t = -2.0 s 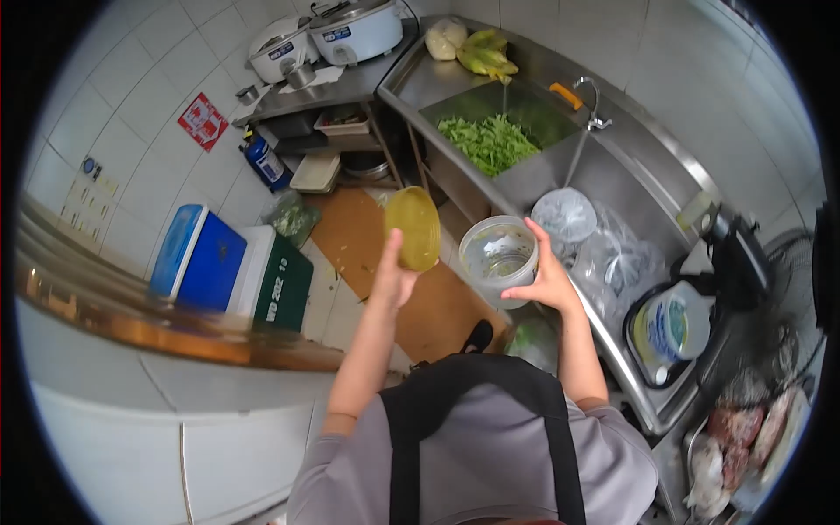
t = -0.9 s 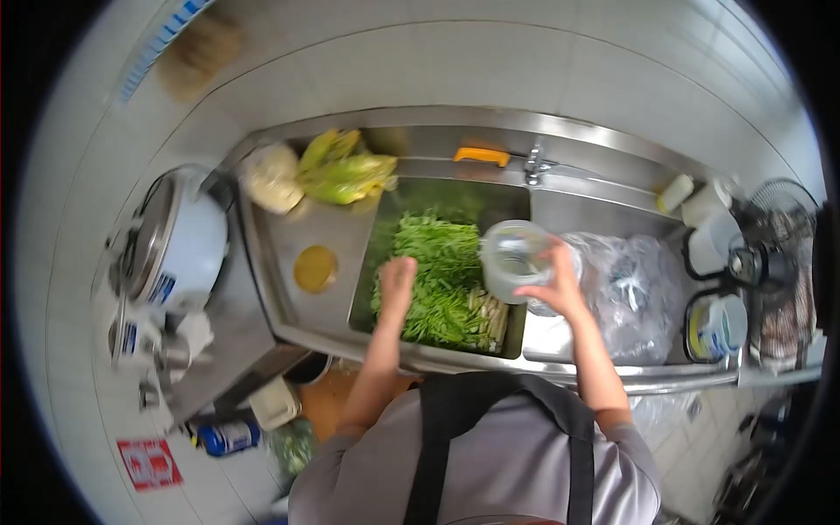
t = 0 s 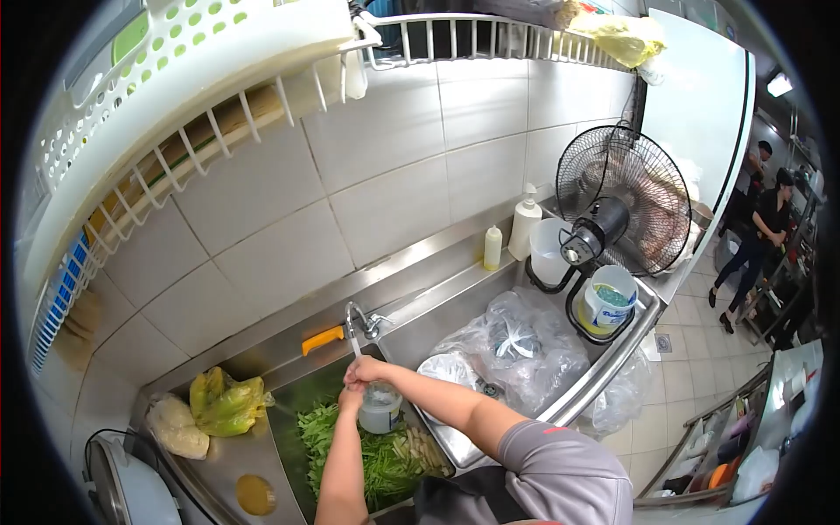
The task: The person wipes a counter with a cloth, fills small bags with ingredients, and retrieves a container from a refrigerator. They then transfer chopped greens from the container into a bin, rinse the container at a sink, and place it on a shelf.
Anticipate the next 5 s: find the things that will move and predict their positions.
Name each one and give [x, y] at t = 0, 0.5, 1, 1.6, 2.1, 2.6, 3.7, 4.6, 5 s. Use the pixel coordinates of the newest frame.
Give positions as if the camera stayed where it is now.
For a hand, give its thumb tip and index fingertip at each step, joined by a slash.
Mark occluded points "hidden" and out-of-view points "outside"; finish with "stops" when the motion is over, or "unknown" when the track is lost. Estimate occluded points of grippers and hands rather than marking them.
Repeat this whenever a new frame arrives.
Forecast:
clear plastic tub with blue label: [379, 406] [371, 387] [372, 377] [361, 366] [351, 370] [354, 375] [358, 425] [387, 399] [392, 398]
round yellow lid: [255, 495] [255, 495] [255, 495] [255, 495] [255, 495] [255, 495] [255, 495] [341, 435] [357, 416]
left hand: [358, 380]/[355, 382] [350, 366]/[353, 364] [352, 365]/[351, 362] [374, 386]/[380, 383] [340, 400]/[342, 408] [377, 395]/[378, 391] [332, 422]/[336, 426] [318, 428]/[316, 422] [384, 388]/[378, 387]
right hand: [347, 377]/[346, 380] [359, 363]/[358, 357] [376, 352]/[374, 345] [364, 406]/[359, 402] [370, 355]/[365, 342] [374, 389]/[358, 384] [387, 437]/[378, 427] [358, 398]/[350, 393] [356, 399]/[357, 397]

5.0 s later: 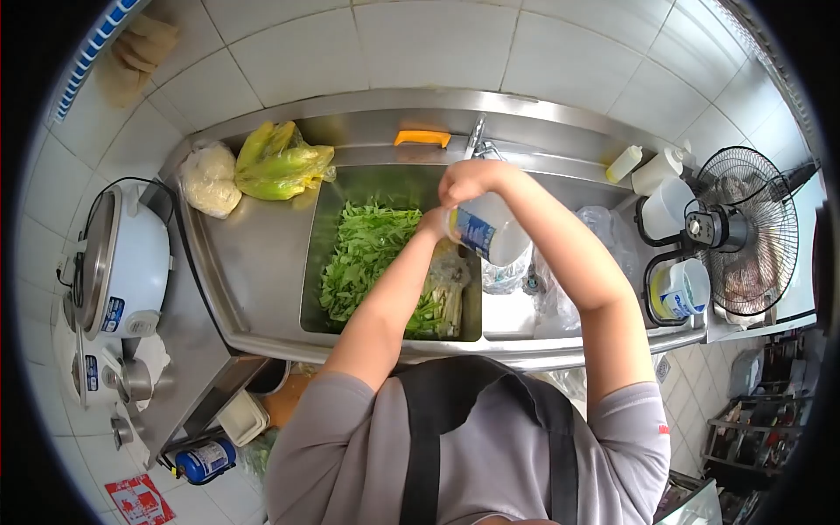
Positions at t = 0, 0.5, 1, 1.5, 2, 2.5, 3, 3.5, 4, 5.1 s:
clear plastic tub with blue label: [488, 228] [526, 228] [504, 175] [523, 221] [525, 266] [615, 332] hidden hidden hidden hidden
round yellow lid: [422, 229] [460, 215] [389, 198] [388, 214] [506, 302] [593, 346] [571, 263] [545, 293] [623, 218] hidden
left hand: [460, 217]/[451, 213] [443, 203]/[448, 197] [363, 212]/[366, 202] [377, 222]/[365, 216] [515, 269]/[516, 269] [620, 286]/[624, 284] [573, 259]/[558, 232] [543, 291]/[516, 266] [602, 206]/[608, 209] [494, 299]/[477, 285]
right hand: [453, 208]/[451, 207] [517, 188]/[518, 178] [505, 136]/[499, 138] [546, 213]/[527, 219] [569, 242]/[561, 229] [618, 352]/[639, 296] unknown

